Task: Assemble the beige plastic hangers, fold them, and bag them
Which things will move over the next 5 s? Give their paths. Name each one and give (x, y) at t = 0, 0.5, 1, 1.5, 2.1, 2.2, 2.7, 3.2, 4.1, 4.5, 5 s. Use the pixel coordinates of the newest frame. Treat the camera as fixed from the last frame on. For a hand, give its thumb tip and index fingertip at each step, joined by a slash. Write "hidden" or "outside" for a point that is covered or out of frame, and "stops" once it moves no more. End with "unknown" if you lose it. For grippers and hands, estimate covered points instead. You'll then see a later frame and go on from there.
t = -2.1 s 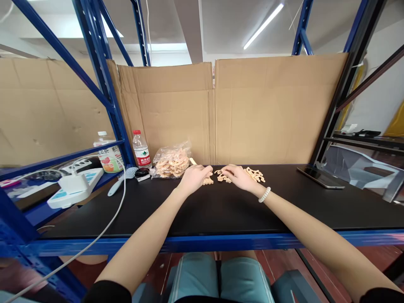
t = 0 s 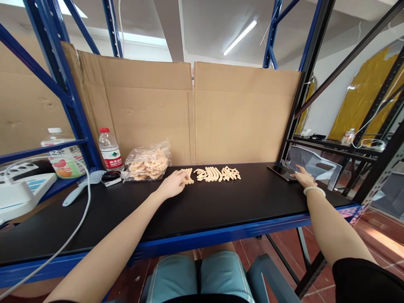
left hand: (182, 183)/(188, 182) (183, 184)/(188, 182) (182, 183)/(188, 182) (183, 183)/(188, 182) (180, 180)/(184, 177) (180, 180)/(184, 177) (182, 180)/(186, 176) (188, 177)/(190, 172) (190, 186)/(192, 174) (190, 183)/(191, 174) (182, 185)/(183, 174)

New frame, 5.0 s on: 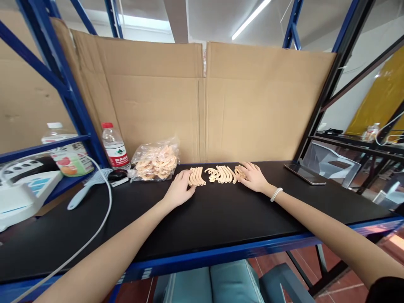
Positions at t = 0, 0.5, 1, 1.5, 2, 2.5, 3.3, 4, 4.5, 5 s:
beige plastic hanger hook: hidden hidden hidden hidden hidden hidden (209, 173) (229, 159) (218, 166) (218, 171)
left hand: (192, 186)/(194, 174) (189, 184)/(192, 173) (179, 183)/(189, 174) (180, 183)/(190, 177) (182, 184)/(190, 178) (182, 184)/(190, 180) (186, 187)/(192, 186) (204, 184)/(202, 184) (206, 186)/(196, 175) (209, 186)/(209, 183)
right hand: (238, 176)/(236, 169) (238, 178)/(235, 171) (244, 168)/(240, 170) (245, 169)/(244, 173) (254, 166)/(250, 164) (248, 169)/(242, 166) (212, 176)/(209, 179) (222, 167)/(224, 168) (221, 174)/(221, 167) (218, 184)/(220, 181)

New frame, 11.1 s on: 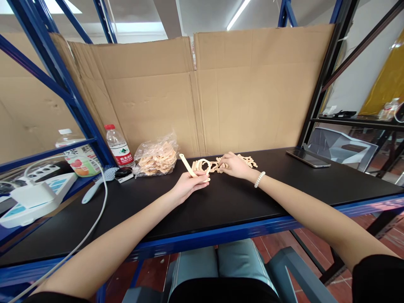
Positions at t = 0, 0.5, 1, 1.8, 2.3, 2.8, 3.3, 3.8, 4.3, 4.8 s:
beige plastic hanger arm: (189, 167) (188, 167) (187, 167) (186, 167) (188, 169) (188, 172) (187, 171) (187, 167) (194, 174) (203, 189)
beige plastic hanger hook: (205, 165) (204, 165) (202, 163) (198, 164) (205, 167) (205, 168) (194, 167) (197, 163) (217, 163) (217, 173)
beige plastic hanger arm: (219, 162) (220, 160) (218, 153) (213, 154) (212, 160) (210, 161) (205, 158) (219, 168) (227, 177) (234, 183)
left hand: (209, 177)/(207, 176) (209, 176)/(207, 176) (208, 175)/(205, 174) (208, 175)/(205, 174) (210, 180)/(207, 178) (211, 181)/(207, 178) (208, 175)/(202, 175) (205, 171)/(201, 172) (195, 167)/(190, 168) (200, 192)/(199, 192)
right hand: (221, 168)/(219, 168) (222, 163)/(222, 167) (223, 150)/(227, 154) (212, 172)/(212, 167) (210, 175)/(211, 174) (212, 177)/(211, 175) (207, 175)/(209, 174) (221, 164)/(221, 162) (238, 177)/(239, 173) (244, 184)/(246, 180)

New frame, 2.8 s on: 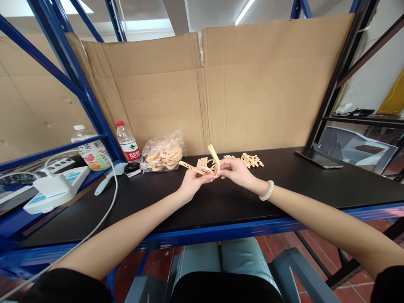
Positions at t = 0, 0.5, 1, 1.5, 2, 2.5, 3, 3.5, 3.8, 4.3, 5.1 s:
beige plastic hanger arm: (194, 168) (192, 168) (192, 163) (199, 171) (208, 186) (205, 185) (205, 184) (206, 185) (205, 183) stops
beige plastic hanger hook: (211, 165) (200, 164) (202, 159) (222, 160) (222, 170) stops
beige plastic hanger arm: (215, 158) (211, 155) (224, 165) (232, 174) (239, 181) stops
left hand: (216, 178)/(212, 175) (213, 172)/(207, 171) (210, 168)/(206, 169) (201, 164)/(195, 164) (205, 188)/(204, 188) (201, 187)/(203, 188) (200, 186)/(202, 187) (199, 187)/(201, 188) (199, 185)/(200, 186) (200, 183)/(200, 184) (198, 177)/(199, 178)
right hand: (217, 174)/(216, 172) (212, 172)/(214, 171) (226, 162)/(227, 160) (244, 175)/(244, 171) (250, 182)/(252, 178) (249, 182)/(252, 181) (248, 181)/(251, 179) stops

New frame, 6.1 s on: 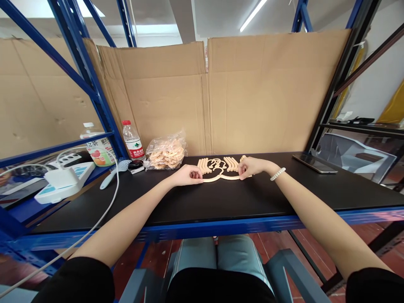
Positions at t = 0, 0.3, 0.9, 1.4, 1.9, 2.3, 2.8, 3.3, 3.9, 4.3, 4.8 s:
beige plastic hanger arm: (199, 165) (199, 165) (199, 165) (199, 165) (199, 165) (197, 169) (198, 167) (194, 157) (191, 156) (197, 151) (195, 165)
beige plastic hanger hook: hidden hidden hidden hidden hidden (214, 162) (214, 161) (222, 153) (217, 147) (222, 145) (226, 151)
left hand: (204, 183)/(201, 181) (204, 180)/(202, 180) (196, 171)/(199, 168) (195, 171)/(202, 168) (195, 172)/(202, 170) (195, 172)/(199, 171) (196, 172)/(199, 174) (197, 164)/(197, 164) (198, 165)/(194, 164) (199, 162)/(194, 152) (207, 168)/(200, 166)
right hand: (241, 181)/(243, 177) (241, 179)/(244, 177) (238, 176)/(241, 175) (240, 166)/(246, 168) (236, 164)/(237, 165) (220, 166)/(218, 164) (219, 159)/(217, 162) (225, 149)/(223, 152) (221, 148)/(219, 149) (231, 144)/(225, 145) (217, 161)/(220, 159)

